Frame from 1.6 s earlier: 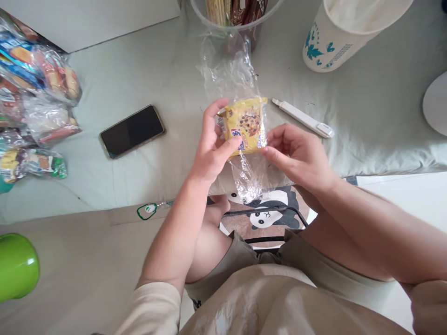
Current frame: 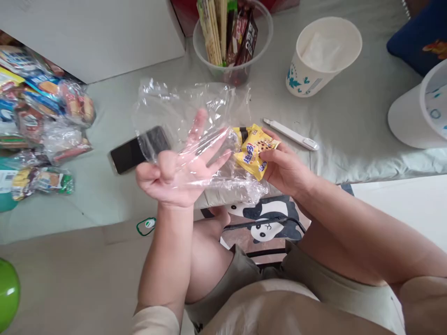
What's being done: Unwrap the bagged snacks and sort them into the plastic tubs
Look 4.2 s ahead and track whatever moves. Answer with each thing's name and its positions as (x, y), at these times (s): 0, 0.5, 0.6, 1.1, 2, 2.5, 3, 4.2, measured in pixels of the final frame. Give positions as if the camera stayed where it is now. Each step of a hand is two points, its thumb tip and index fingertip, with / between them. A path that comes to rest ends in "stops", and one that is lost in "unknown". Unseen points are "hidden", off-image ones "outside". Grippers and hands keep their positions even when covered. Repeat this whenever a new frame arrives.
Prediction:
clear plastic wrap: (199, 140) (174, 167) (169, 158) (173, 146) (200, 164) (234, 149) (247, 138) (229, 140)
yellow cookie packets: (253, 151) (245, 161) (254, 149) (229, 54) stops
left hand: (167, 165)/(181, 185) (82, 170)/(125, 136) (60, 170)/(83, 145) (114, 155)/(151, 176) (148, 148)/(181, 172) (181, 139)/(179, 151) (217, 161)/(193, 135) (178, 165)/(179, 164)
right hand: (255, 155)/(251, 134) (261, 158)/(238, 145) (260, 148)/(245, 140) (243, 47)/outside (246, 171)/(232, 124) (279, 121)/(283, 132) (299, 111)/(297, 120) (283, 166)/(281, 175)

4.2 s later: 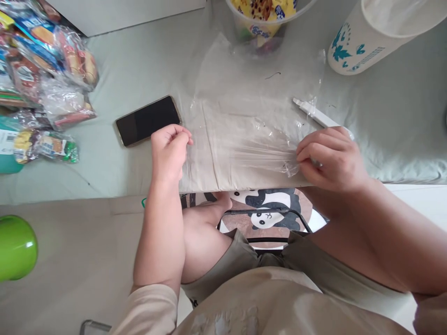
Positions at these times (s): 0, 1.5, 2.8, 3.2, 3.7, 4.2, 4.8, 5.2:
clear plastic wrap: (251, 116) (256, 162) (273, 160) (262, 155) (263, 154) (267, 154) (266, 153) (318, 177)
left hand: (189, 141)/(190, 139) (189, 173)/(190, 166) (209, 165)/(212, 160) (203, 131)/(210, 144) (211, 123)/(212, 142) (221, 122)/(213, 130) (268, 181)/(285, 162) (279, 159)/(307, 160)
right hand: (307, 154)/(305, 163) (288, 211)/(271, 198) (350, 146)/(317, 157) (318, 158)/(313, 148) (321, 157)/(316, 141) (318, 157)/(319, 138) (313, 149)/(310, 131) (376, 125)/(354, 126)

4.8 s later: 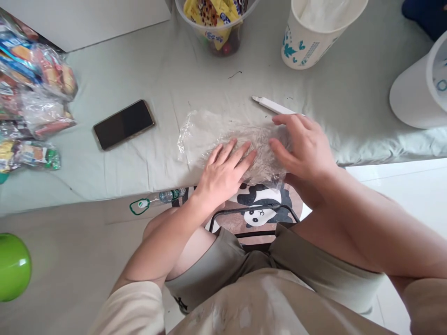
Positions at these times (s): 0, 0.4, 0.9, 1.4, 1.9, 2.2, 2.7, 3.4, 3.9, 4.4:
clear plastic wrap: (234, 147) (267, 162) (232, 151) (242, 151) (235, 158) (257, 155) (258, 132) (247, 137) (247, 141) (242, 170)
left hand: (240, 174)/(255, 155) (223, 146)/(251, 146) (211, 131)/(232, 136) (217, 149)/(225, 156) (186, 143)/(224, 141) (221, 142)/(209, 119) (235, 147)/(226, 129) (221, 150)/(216, 129) (228, 147)/(226, 139) (222, 164)/(228, 151)
right hand: (271, 139)/(269, 123) (308, 110)/(296, 114) (248, 140)/(250, 150) (260, 115)/(260, 130) (264, 142)/(266, 150) (285, 124)/(283, 125) (278, 116)/(282, 103) (258, 143)/(260, 108) (255, 156)/(252, 119) (265, 123)/(266, 123)

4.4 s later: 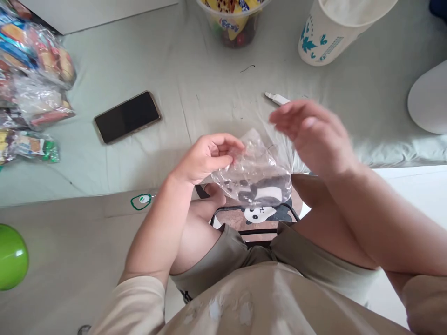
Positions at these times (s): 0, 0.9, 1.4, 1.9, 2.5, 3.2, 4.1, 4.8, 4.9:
clear plastic wrap: (255, 170) (253, 142) (243, 142) (255, 127) (258, 125) (264, 119) (264, 121) (243, 139) (244, 143)
left hand: (234, 163)/(241, 150) (219, 128)/(217, 126) (224, 130)/(207, 107) (220, 119)/(239, 140) (233, 151)/(243, 142) (234, 135)/(231, 143) (223, 142)/(235, 143) (228, 137)/(227, 133) (227, 138)/(225, 137)
right hand: (285, 123)/(283, 122) (263, 130)/(269, 142) (252, 146)/(267, 142) (270, 126)/(272, 132) (271, 124)/(276, 132) (278, 114)/(290, 125) (280, 117)/(283, 124) (257, 139)/(258, 140) (266, 133)/(264, 135)

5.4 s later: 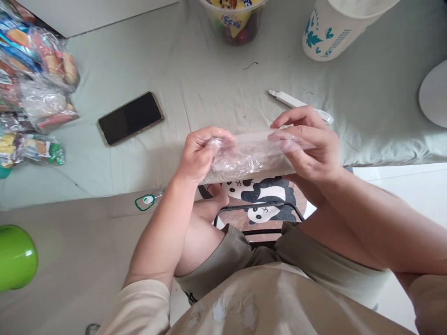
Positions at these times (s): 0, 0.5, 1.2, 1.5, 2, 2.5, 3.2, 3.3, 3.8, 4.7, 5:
clear plastic wrap: (250, 154) (245, 161) (240, 161) (233, 171) (240, 145) (246, 138) (245, 112) (246, 116) (249, 149) (241, 156) (239, 152)
left hand: (235, 138)/(230, 143) (223, 150)/(228, 142) (219, 152)/(222, 142) (221, 152)/(222, 141) (214, 145)/(216, 130) (224, 126)/(227, 146) (227, 143)/(223, 140) (228, 149)/(224, 146) (236, 156)/(222, 156) (232, 136)/(231, 133) (228, 134)/(221, 123)
right hand: (279, 149)/(267, 144) (277, 171)/(270, 145) (274, 180)/(270, 163) (278, 192)/(272, 195) (282, 134)/(278, 124) (267, 131)/(272, 157) (276, 131)/(292, 88) (273, 137)/(286, 88) (263, 141)/(257, 128) (255, 150)/(251, 121) (242, 173)/(245, 166)

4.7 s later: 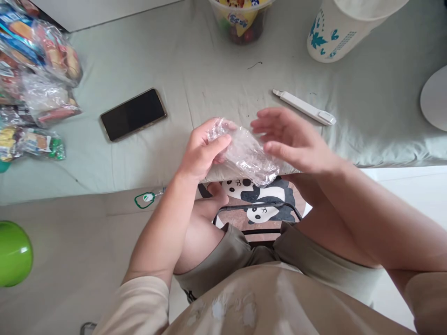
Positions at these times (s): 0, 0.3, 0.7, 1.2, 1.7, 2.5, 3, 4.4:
clear plastic wrap: (244, 154) (243, 150) (249, 121) (256, 138) (251, 150) (257, 139) (302, 103) hidden
left hand: (236, 133)/(235, 130) (233, 131)/(225, 121) (253, 142)/(250, 145) (250, 143)/(245, 138) (245, 134)/(244, 142) (253, 138)/(244, 143) (272, 116)/(260, 136) (140, 97)/(143, 136)
right hand: (259, 147)/(255, 119) (245, 171)/(248, 164) (246, 144)/(253, 141) (253, 137)/(256, 140) (252, 146)/(258, 145) (258, 133)/(258, 142) (315, 90)/(311, 98) unknown

